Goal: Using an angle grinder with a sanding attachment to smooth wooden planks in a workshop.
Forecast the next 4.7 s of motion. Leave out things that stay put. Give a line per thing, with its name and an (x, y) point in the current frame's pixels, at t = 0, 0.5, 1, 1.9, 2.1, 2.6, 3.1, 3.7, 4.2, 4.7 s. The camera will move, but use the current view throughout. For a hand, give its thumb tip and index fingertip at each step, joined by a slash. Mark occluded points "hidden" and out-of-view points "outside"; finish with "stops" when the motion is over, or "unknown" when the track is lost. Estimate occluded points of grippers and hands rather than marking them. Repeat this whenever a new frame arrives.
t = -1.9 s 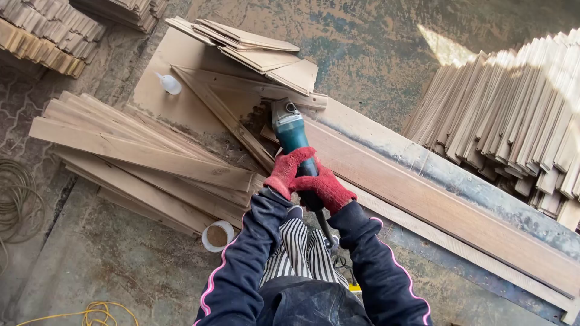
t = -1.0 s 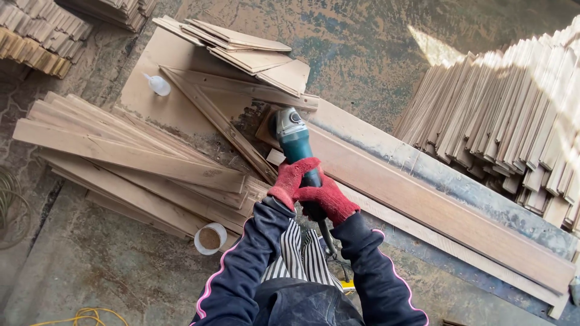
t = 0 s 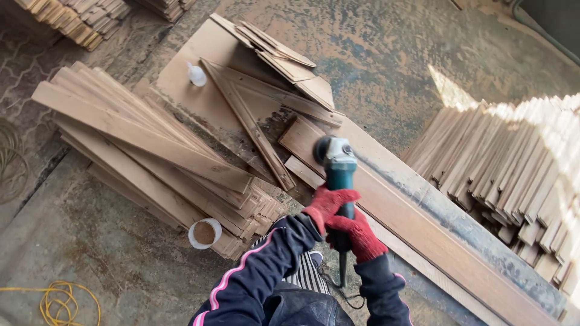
teal angle grinder with sanding disc: (340, 177) (343, 181) (322, 177) (336, 194) (355, 204) (370, 220) (401, 252) (332, 189) (394, 238) (332, 190)
left hand: (350, 190)/(341, 185) (351, 194)/(344, 191) (334, 190)/(324, 186) (348, 213)/(341, 207) (368, 224)/(359, 218) (380, 241)/(370, 229) (411, 275)/(400, 258) (342, 203)/(330, 194) (408, 265)/(397, 251) (344, 201)/(327, 194)
right hand: (327, 223)/(334, 218) (326, 225)/(334, 220) (310, 223)/(318, 217) (327, 239)/(329, 233) (344, 250)/(345, 242) (350, 261)/(356, 254) (372, 288)/(379, 283) (320, 235)/(327, 226) (376, 278)/(373, 270) (319, 233)/(328, 222)

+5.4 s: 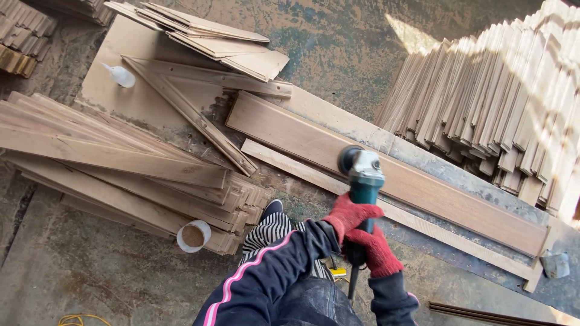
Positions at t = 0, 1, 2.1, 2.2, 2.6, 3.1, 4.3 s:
teal angle grinder with sanding disc: (363, 192) (328, 168) (274, 146) (258, 140) (273, 143) (361, 190) (311, 181)
left hand: (376, 212)/(365, 199) (344, 188)/(333, 180) (291, 157)/(283, 155) (276, 148)/(269, 146) (289, 153)/(284, 152) (371, 210)/(362, 203) (325, 193)/(318, 185)
right hand: (341, 236)/(349, 227) (319, 213)/(318, 206) (267, 194)/(276, 187) (252, 186)/(261, 180) (263, 192)/(273, 185) (349, 229)/(344, 226) (296, 232)/(302, 221)

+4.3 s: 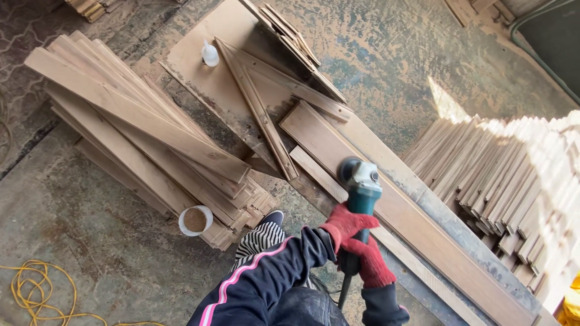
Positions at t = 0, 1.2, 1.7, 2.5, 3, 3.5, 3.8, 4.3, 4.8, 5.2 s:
teal angle grinder with sanding disc: (361, 201) (374, 215) (312, 157) (299, 147) (299, 147) (304, 146) (302, 137) (299, 137) (302, 144) (317, 148)
left hand: (371, 216)/(360, 207) (386, 238)/(376, 228) (328, 169)/(317, 163) (317, 161)/(306, 156) (319, 159)/(309, 157) (310, 151)/(310, 156) (319, 142)/(311, 145) (316, 144)/(309, 147) (320, 152)/(309, 150) (333, 160)/(324, 157)
right hand: (339, 245)/(343, 236) (358, 253)/(351, 249) (298, 200)/(304, 197) (294, 191)/(299, 187) (296, 192)/(301, 188) (298, 192)/(304, 187) (298, 179)/(304, 175) (300, 180)/(304, 175) (303, 191)/(307, 184) (310, 193)/(314, 191)

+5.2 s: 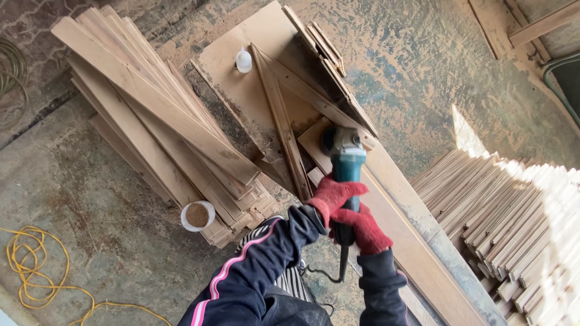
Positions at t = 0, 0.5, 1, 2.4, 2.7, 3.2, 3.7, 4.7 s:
teal angle grinder with sanding disc: (346, 169) (416, 254) (397, 242) (329, 151) (362, 195) (403, 270) (343, 191) (394, 271)
left hand: (359, 184)/(349, 177) (426, 282)/(413, 267) (406, 267)/(395, 252) (341, 168)/(329, 162) (369, 214)/(356, 202) (410, 293)/(396, 273) (351, 209)/(341, 199) (402, 301)/(387, 280)
right hand: (334, 215)/(336, 212) (388, 283)/(379, 276) (369, 274)/(365, 266) (314, 194)/(318, 191) (342, 235)/(346, 227) (371, 300)/(374, 293) (321, 232)/(327, 228) (366, 301)/(359, 293)

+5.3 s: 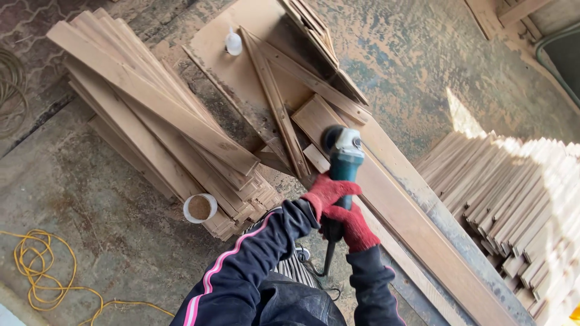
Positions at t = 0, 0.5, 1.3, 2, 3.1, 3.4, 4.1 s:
teal angle grinder with sanding disc: (343, 169) (329, 153) (327, 170) (318, 169) (372, 162) (392, 217) (422, 258)
left hand: (361, 187)/(347, 178) (343, 176)/(340, 172) (343, 188)/(333, 176) (336, 187)/(328, 176) (372, 178)/(342, 150) (385, 228)/(378, 222) (422, 277)/(416, 268)
right hand: (319, 215)/(325, 207) (308, 200)/(313, 191) (318, 215)/(321, 211) (308, 221)/(313, 211) (359, 209)/(363, 185) (375, 251)/(376, 237) (392, 281)/(393, 278)

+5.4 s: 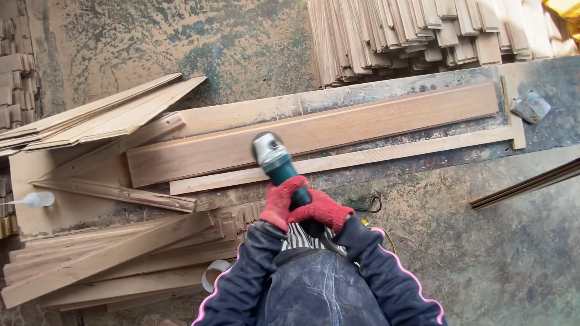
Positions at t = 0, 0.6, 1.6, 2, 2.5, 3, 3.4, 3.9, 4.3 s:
teal angle grinder with sanding disc: (282, 171) (352, 158) (301, 153) (345, 151) (315, 158) (356, 155) (284, 157) (282, 160) (336, 159)
left hand: (307, 178)/(297, 175) (370, 173)/(356, 162) (326, 162)/(314, 158) (365, 165)/(349, 156) (341, 168)/(325, 163) (375, 169)/(361, 159) (305, 167)/(294, 162) (301, 167)/(291, 161) (360, 172)/(345, 163)
right hand: (284, 221)/(289, 203) (336, 206)/(343, 198) (300, 197)/(307, 188) (337, 193)/(344, 189) (316, 204)/(322, 196) (347, 199)/(352, 194) (283, 206)/(291, 195) (283, 212)/(290, 199) (327, 207)/(332, 200)

